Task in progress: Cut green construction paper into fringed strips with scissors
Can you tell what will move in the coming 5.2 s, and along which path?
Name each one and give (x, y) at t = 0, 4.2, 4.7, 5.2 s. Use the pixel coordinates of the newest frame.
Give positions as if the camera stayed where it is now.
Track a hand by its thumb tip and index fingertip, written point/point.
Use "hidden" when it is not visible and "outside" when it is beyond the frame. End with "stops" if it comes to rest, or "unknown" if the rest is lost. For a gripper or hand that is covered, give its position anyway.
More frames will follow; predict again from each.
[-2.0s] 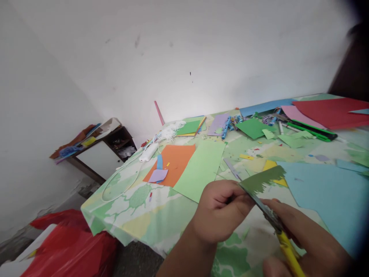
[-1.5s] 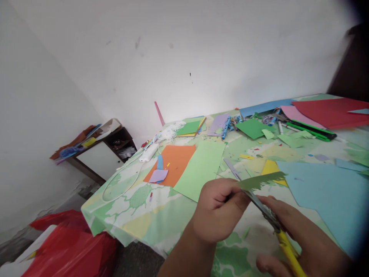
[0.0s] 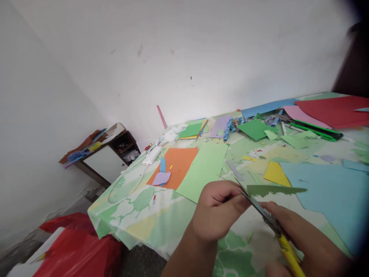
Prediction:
yellow-handled scissors: (277, 232) hidden hidden (309, 209)
fringed green paper strip: (272, 189) (266, 206) (264, 204) (263, 198)
left hand: (255, 199)/(244, 210) (260, 194)/(256, 199) (257, 195)/(253, 201) (251, 185)/(247, 189)

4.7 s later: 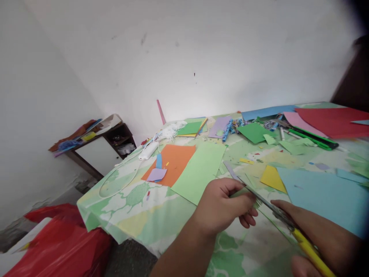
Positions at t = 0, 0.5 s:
left hand: (257, 199)/(253, 205) (252, 189)/(247, 192)

